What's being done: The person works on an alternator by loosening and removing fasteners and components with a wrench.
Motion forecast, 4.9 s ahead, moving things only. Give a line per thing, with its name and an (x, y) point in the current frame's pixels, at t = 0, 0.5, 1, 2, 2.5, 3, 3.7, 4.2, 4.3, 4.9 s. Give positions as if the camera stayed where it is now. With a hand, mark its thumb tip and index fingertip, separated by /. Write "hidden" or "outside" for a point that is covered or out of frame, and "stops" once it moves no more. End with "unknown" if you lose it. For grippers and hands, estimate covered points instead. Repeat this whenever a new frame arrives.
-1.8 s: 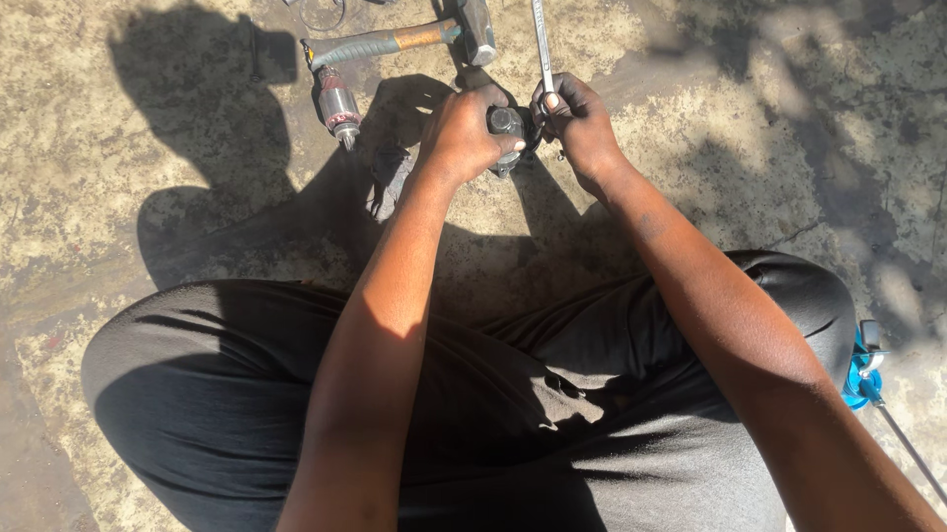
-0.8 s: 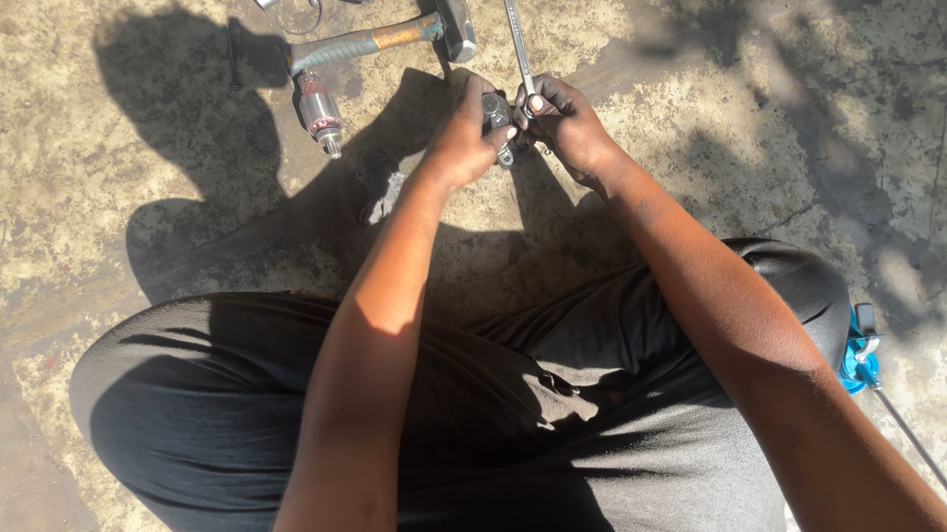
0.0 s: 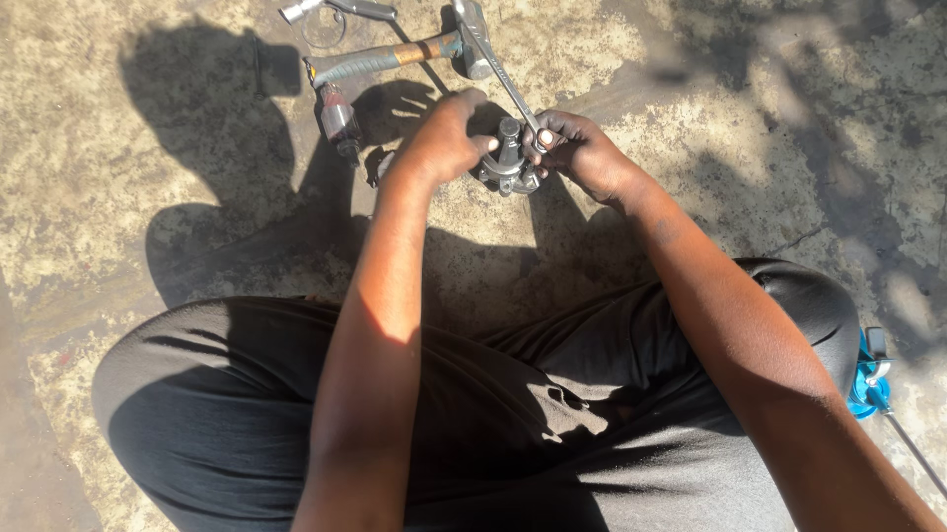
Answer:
silver ring wrench with dark bit: (502, 74) (568, 60) (574, 57) (453, 107) (636, 6) (612, 27) (637, 31) (608, 43) (596, 46) (536, 73)
grey metal alternator housing: (507, 158) (506, 150) (514, 152) (533, 154) (514, 157) (508, 148) (496, 153) (499, 149) (507, 157) (520, 166)
left hand: (498, 146)/(488, 93) (518, 152)/(501, 115) (539, 147)/(495, 98) (556, 86)/(564, 137) (528, 139)/(521, 113) (525, 149)/(501, 108) (505, 137)/(484, 133) (513, 107)/(476, 90) (507, 90)/(475, 75) (484, 101)/(485, 112)
right hand: (535, 140)/(524, 140) (569, 118)/(560, 122) (570, 109)/(556, 115) (526, 185)/(498, 174) (629, 78)/(613, 80) (599, 100)/(589, 103) (620, 88)/(609, 91) (602, 91)/(590, 92) (592, 93)/(579, 101) (536, 144)/(524, 150)

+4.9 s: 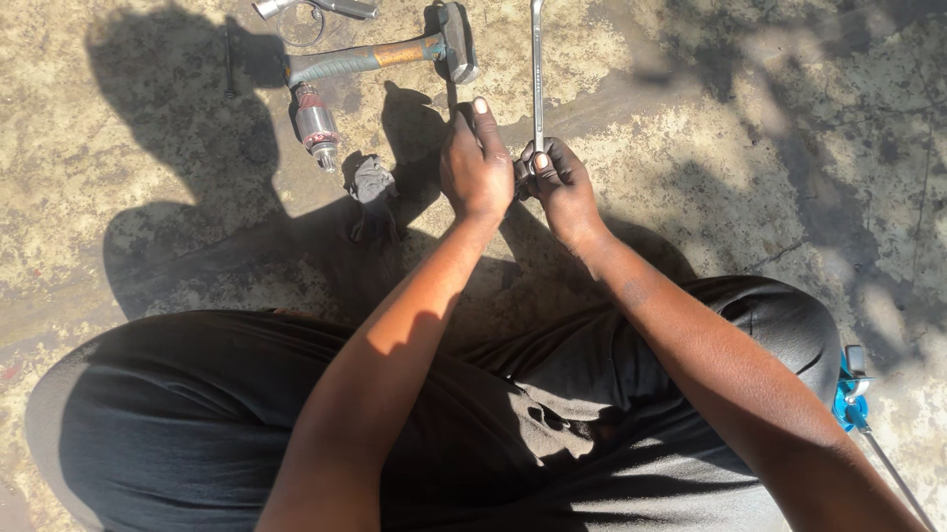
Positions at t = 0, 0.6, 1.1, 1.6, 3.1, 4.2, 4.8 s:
silver ring wrench with dark bit: (539, 77) (541, 74) (500, 80) (474, 96) (517, 71) (547, 73) (562, 70)
grey metal alternator housing: (518, 174) (507, 188) (509, 175) (485, 184) (516, 218) (503, 193) (500, 181)
left hand: (482, 104)/(482, 115) (492, 125)/(487, 126) (490, 137)/(486, 121) (471, 105)/(485, 91) (519, 192)/(495, 150) (513, 179)/(511, 138) (518, 184)/(510, 145)
right hand: (535, 152)/(522, 158) (538, 146)/(528, 150) (521, 154)/(514, 160) (505, 184)/(496, 175) (547, 153)/(542, 161) (551, 136)/(539, 141) (559, 134)/(549, 134)

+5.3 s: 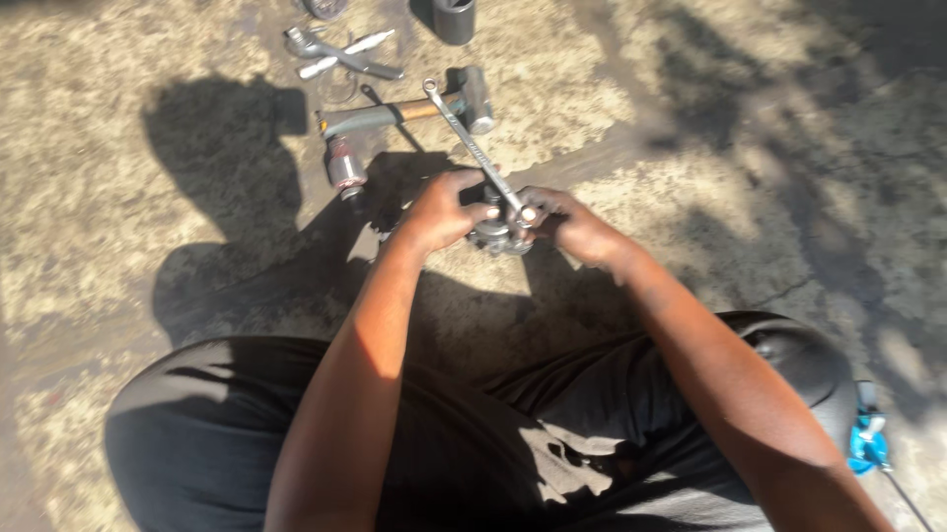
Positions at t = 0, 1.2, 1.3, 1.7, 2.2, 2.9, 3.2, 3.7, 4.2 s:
silver ring wrench with dark bit: (475, 148) (587, 75) (554, 85) (546, 94) (548, 103) (533, 119) (462, 145) (463, 246) (565, 128)
grey metal alternator housing: (499, 220) (491, 223) (491, 223) (491, 223) (491, 223) (500, 217) (501, 226) (512, 239) (509, 236)
grey rag: (389, 216) (389, 216) (389, 216) (367, 191) (482, 210) (500, 205) (499, 223) (506, 240) (511, 223)
left hand: (491, 212)/(492, 172) (492, 174)/(460, 138) (469, 157)/(447, 127) (405, 215)/(399, 183) (473, 157)/(476, 152) (492, 163)/(485, 168) (494, 176)/(484, 169) (509, 207)/(505, 181) (510, 185)/(502, 177)
right hand: (519, 224)/(512, 224) (594, 149)/(581, 155) (565, 172)/(560, 166) (560, 174)/(552, 175) (560, 176)/(550, 175) (541, 204)/(536, 193) (531, 208)/(513, 202) (539, 222)/(535, 239) (589, 178)/(576, 186)

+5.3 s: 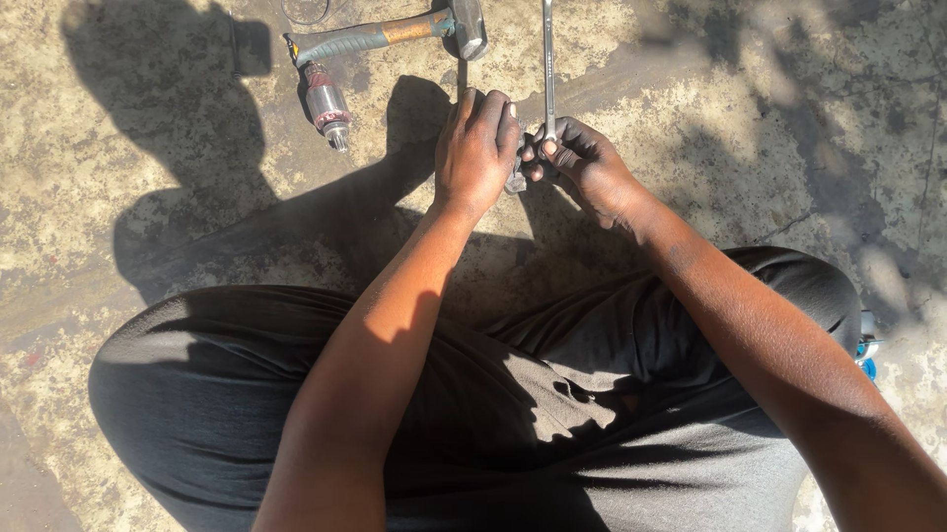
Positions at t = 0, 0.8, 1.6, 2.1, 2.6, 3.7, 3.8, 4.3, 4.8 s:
silver ring wrench with dark bit: (549, 71) (549, 73) (474, 85) (576, 48) (575, 69) (554, 6) (553, 0) (559, 45) (558, 69)
grey metal alternator housing: (516, 168) (519, 174) (525, 161) (523, 165) (530, 168) (532, 160) (535, 167) (548, 159) (537, 160)
grey rag: (515, 163) (516, 167) (507, 163) (515, 156) (520, 151) (513, 132) (523, 147) (536, 134) (534, 133)
left hand: (513, 116)/(503, 110) (513, 112)/(504, 111) (512, 103)/(516, 70) (520, 111)/(519, 109) (515, 98)/(511, 98) (476, 74)/(483, 75) (504, 95)/(504, 106) (521, 95)/(521, 101) (521, 94)/(521, 100)
right hand: (547, 142)/(536, 143) (546, 137)/(537, 137) (540, 145)/(532, 155) (580, 113)/(572, 102) (568, 133)/(561, 135) (602, 86)/(585, 92) (592, 96)/(583, 91) (558, 136)/(552, 123) (556, 126)/(546, 125)

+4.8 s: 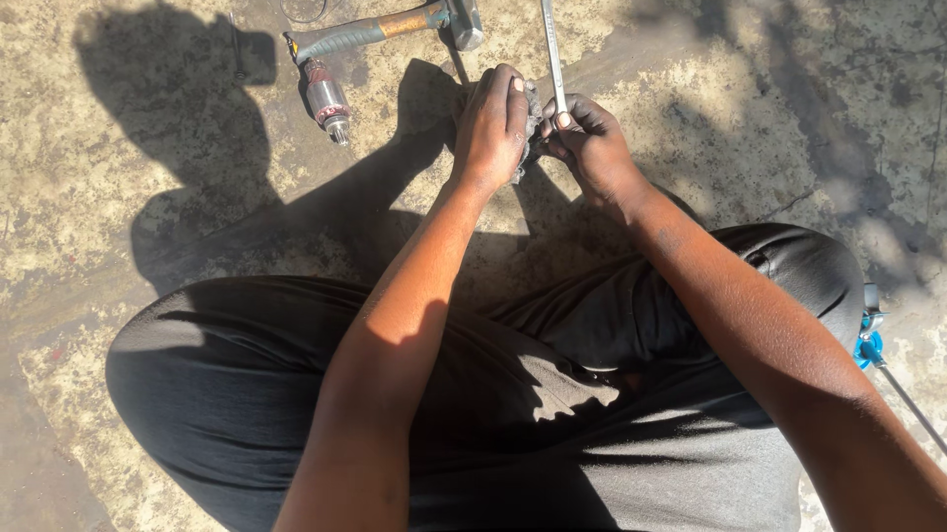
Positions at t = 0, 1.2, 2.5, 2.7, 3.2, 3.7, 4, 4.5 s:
silver ring wrench with dark bit: (553, 58) (544, 46) (471, 85) (471, 83) (467, 68) (460, 85) (465, 71) (585, 188)
grey rag: (528, 123) (522, 140) (522, 150) (526, 150) (516, 146) (519, 143) (518, 147) (522, 129)
left hand: (516, 85)/(516, 91) (518, 77)/(515, 98) (510, 112)/(515, 107) (513, 111)/(514, 108) (506, 106)/(506, 101) (507, 106)/(510, 101) (508, 103)/(509, 101) (510, 98)/(515, 91)
right hand: (554, 116)/(544, 115) (547, 124)/(535, 128) (551, 134)/(534, 135) (556, 131)/(539, 128) (542, 154)/(548, 120) (568, 135)/(549, 107) (541, 144)/(553, 122) (593, 127)/(577, 110)

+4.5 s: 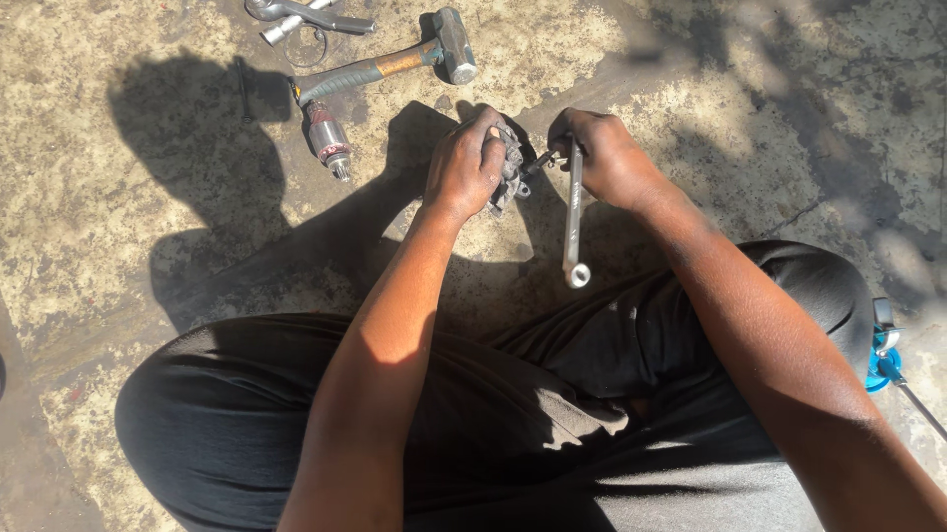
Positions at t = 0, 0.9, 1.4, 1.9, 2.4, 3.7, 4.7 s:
silver ring wrench with dark bit: (574, 214) (527, 57) (503, 76) (479, 150) (579, 200) (601, 43) (569, 39)
grey metal alternator housing: (513, 179) (521, 177) (522, 179) (525, 178) (527, 186) (519, 172) (495, 162)
grey rag: (507, 163) (514, 162) (515, 169) (521, 174) (520, 179) (512, 155) (500, 125)
left hand: (494, 135)/(499, 128) (499, 136)/(501, 129) (501, 139)/(500, 129) (510, 143)/(508, 139) (508, 151)/(515, 139) (500, 145)/(490, 105) (498, 100)/(485, 104)
right hand: (577, 155)/(560, 141) (535, 141)/(561, 142) (528, 149)/(547, 148) (542, 149)/(549, 140) (591, 141)/(572, 137) (592, 110)/(592, 117) (586, 91)/(568, 121)

